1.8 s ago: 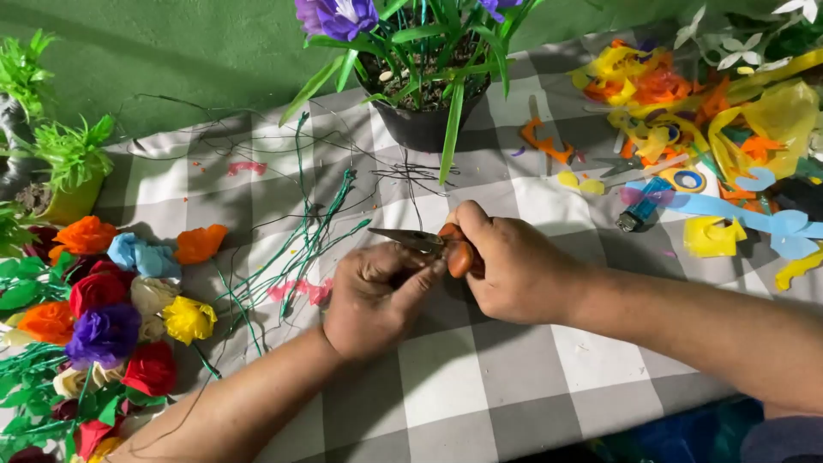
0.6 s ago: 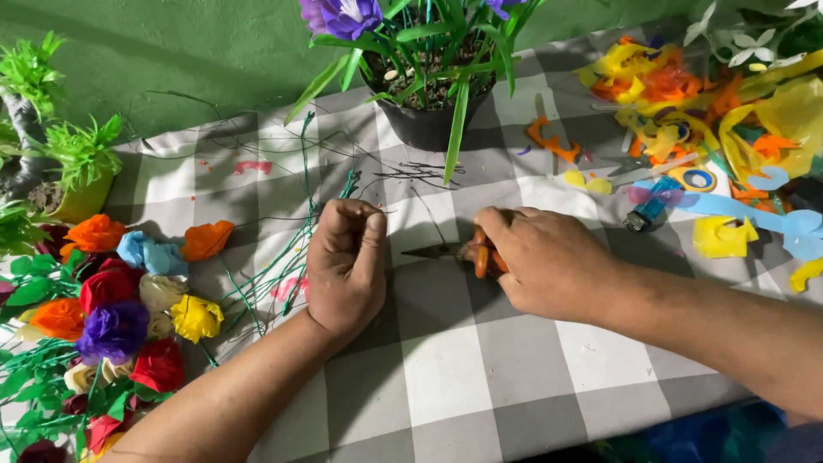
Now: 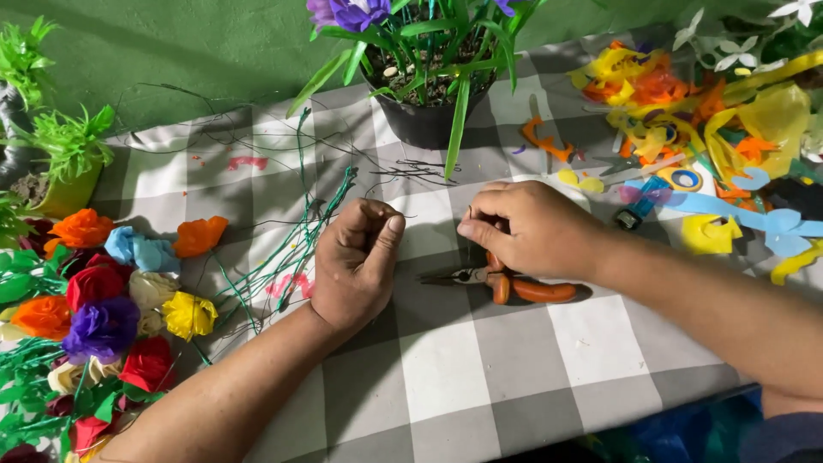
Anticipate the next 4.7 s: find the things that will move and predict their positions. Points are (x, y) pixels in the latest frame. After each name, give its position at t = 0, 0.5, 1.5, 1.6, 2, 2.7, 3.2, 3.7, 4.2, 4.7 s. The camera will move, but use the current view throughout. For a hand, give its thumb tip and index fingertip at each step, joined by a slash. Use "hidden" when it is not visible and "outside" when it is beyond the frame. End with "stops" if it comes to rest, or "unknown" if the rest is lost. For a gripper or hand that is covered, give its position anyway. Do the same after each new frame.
short black wire piece: (459, 237) (475, 228) (469, 251) (467, 250) (465, 250) (468, 256) (461, 268) (474, 261) (475, 261) (466, 255)
left hand: (396, 214)/(401, 222) (428, 244)/(433, 231) (441, 259)/(437, 271) (438, 260)/(435, 275) (435, 272)/(439, 279) (437, 265)/(447, 279) (432, 274)/(440, 272) (434, 275)/(442, 283) (434, 268)/(429, 266) (420, 255)/(427, 264)
right hand: (461, 218)/(479, 236) (483, 195)/(477, 206) (491, 251)/(477, 256) (489, 264)/(478, 257) (475, 255)/(492, 277) (486, 259)/(469, 268) (470, 255)/(468, 267) (485, 269)/(479, 260) (483, 240)/(511, 265) (473, 259)/(475, 258)

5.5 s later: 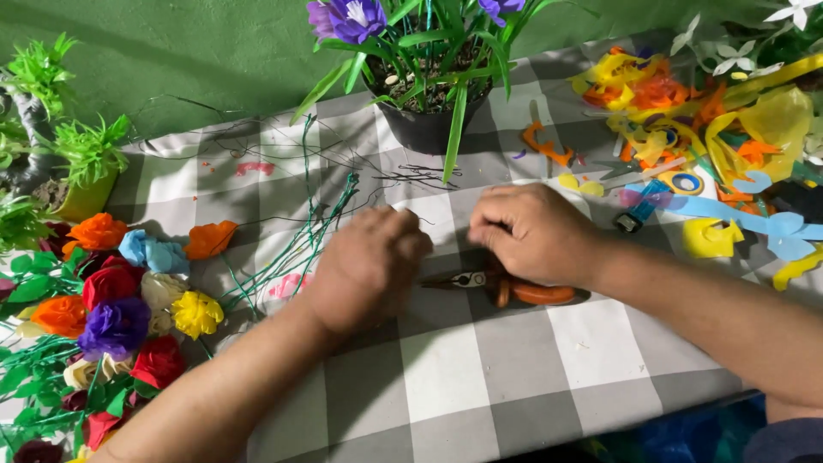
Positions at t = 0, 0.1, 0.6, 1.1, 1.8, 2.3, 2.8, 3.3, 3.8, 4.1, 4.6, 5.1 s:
left hand: (418, 249)/(422, 251) (392, 219)/(399, 223) (390, 220)/(395, 206) (425, 244)/(429, 249) (447, 263)/(450, 263) (420, 246)/(426, 250) (442, 270)/(445, 271) (427, 244)/(438, 242) (413, 231)/(419, 231) (416, 234)/(427, 229) (412, 231)/(425, 226) (416, 220)/(422, 223)
right hand: (471, 226)/(481, 241) (474, 201)/(478, 214) (474, 177)/(471, 173) (446, 245)/(445, 231) (459, 242)/(457, 258) (481, 209)/(485, 214) (467, 247)/(468, 252) (499, 187)/(497, 195) (511, 136)/(502, 139) (478, 177)/(483, 169) (475, 177)/(483, 176) (502, 171)/(486, 166)

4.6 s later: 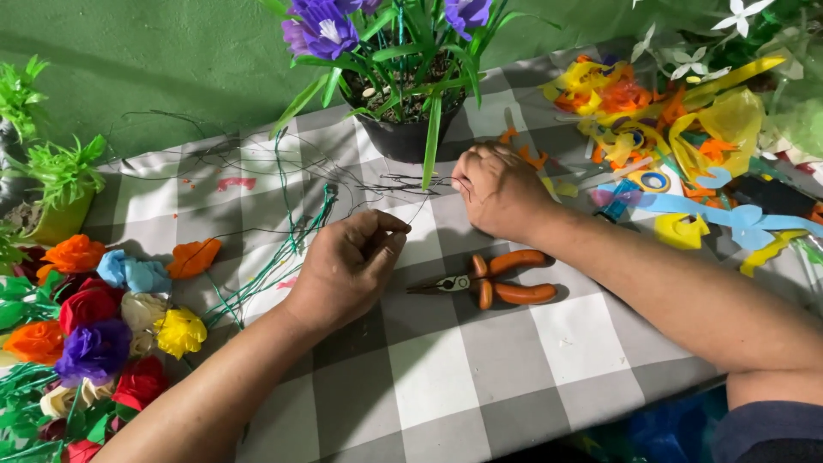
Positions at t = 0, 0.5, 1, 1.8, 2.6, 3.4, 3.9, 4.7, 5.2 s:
long thin black wire: (255, 233) (250, 232) (252, 234) (255, 234) (256, 240) (260, 242) (261, 242) stops
short black wire piece: (455, 182) (455, 182) (461, 192) (453, 187) (437, 210) (432, 220) (431, 220) (440, 227) (444, 237)
left hand: (395, 239)/(408, 234) (399, 228)/(405, 231) (400, 233)/(408, 238) (409, 235)/(412, 244) (417, 241)/(417, 245) (412, 235)/(413, 249) (412, 237)/(414, 252) (418, 250)/(422, 257) (423, 256)/(430, 253)
right hand: (455, 184)/(463, 183) (480, 177)/(464, 173) (506, 199)/(493, 204) (458, 220)/(458, 222) (436, 234)/(434, 240) (427, 244)/(428, 251) (428, 248)/(430, 259) (455, 212)/(455, 219) (459, 216)/(466, 224)

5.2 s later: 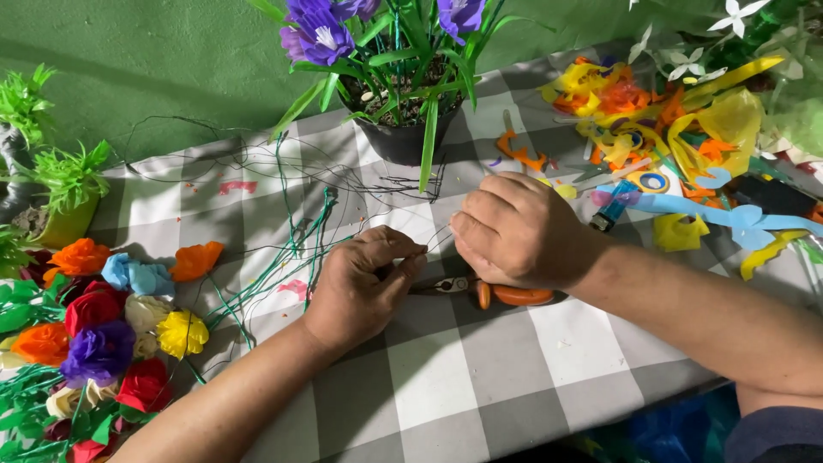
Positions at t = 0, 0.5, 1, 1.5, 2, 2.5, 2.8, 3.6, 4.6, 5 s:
short black wire piece: (438, 239) (436, 245) (434, 269) (436, 268) (441, 264) (442, 272) (445, 281) (443, 270) (433, 274) (434, 267)
left hand: (420, 258)/(427, 255) (419, 259)/(426, 270) (430, 278)/(435, 296) (434, 277)/(435, 290) (435, 274)/(436, 288) (432, 285)/(431, 300) (441, 289)/(447, 284) (428, 286)/(437, 287) (407, 274)/(422, 280) (415, 273)/(423, 282)
right hand: (454, 218)/(462, 226) (456, 237)/(459, 250) (455, 272)/(444, 270) (445, 267)/(444, 268) (441, 238)/(446, 253) (457, 256)/(446, 259) (447, 283)/(450, 273) (449, 259)/(452, 254) (459, 270)/(462, 288) (450, 272)/(449, 275)

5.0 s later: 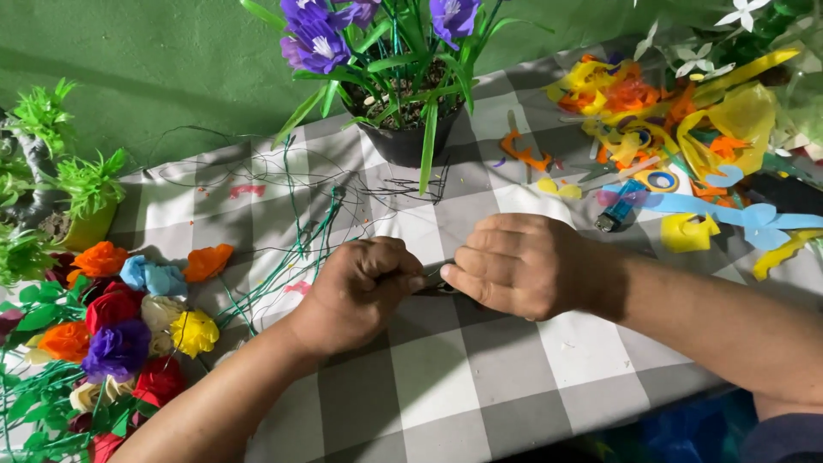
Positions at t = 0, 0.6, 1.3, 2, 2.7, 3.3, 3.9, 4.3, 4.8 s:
left hand: (417, 274)/(425, 284) (424, 279)/(435, 283) (419, 271)/(423, 272) (421, 277)/(422, 286) (433, 295)/(424, 290) (418, 268)/(418, 281) (424, 285)/(429, 293) (421, 277)/(411, 282) (406, 260)/(412, 267)
right hand: (450, 274)/(449, 277) (446, 273)/(447, 271) (455, 261)/(466, 268) (450, 276)/(447, 281) (445, 273)/(456, 293) (460, 273)/(455, 272) (451, 281)/(446, 276) (450, 275)/(454, 295) (455, 255)/(457, 253)

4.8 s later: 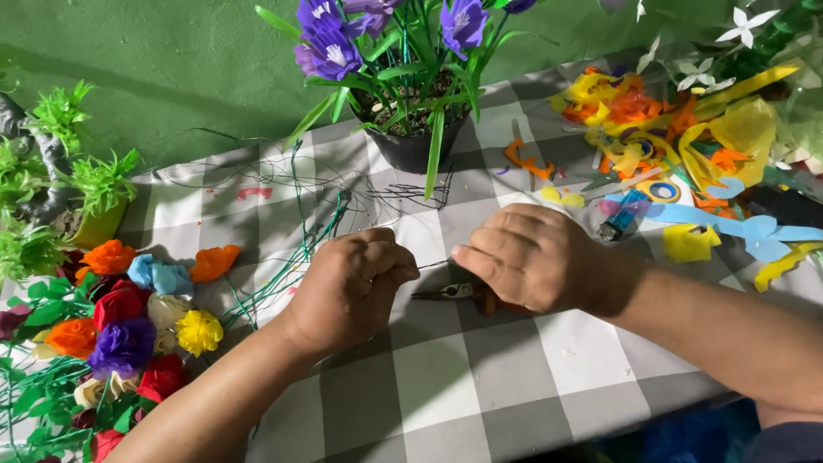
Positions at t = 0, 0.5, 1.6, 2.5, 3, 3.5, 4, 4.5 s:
short black wire piece: (435, 264) (438, 268) (435, 261) (434, 278) (434, 287) (443, 279) (442, 270) (443, 278)
left hand: (410, 262)/(415, 270) (411, 267)/(419, 274) (404, 270)/(410, 268) (421, 288)/(433, 296) (423, 294)/(430, 299) (428, 297)/(432, 299) (423, 274)/(430, 284) (434, 284)/(437, 294)
right hand: (458, 258)/(460, 256) (461, 268)/(465, 275) (462, 252)/(482, 266) (446, 282)/(445, 283) (443, 276)/(449, 287) (446, 272)/(461, 275) (452, 256)/(466, 263) (450, 266)/(464, 277)

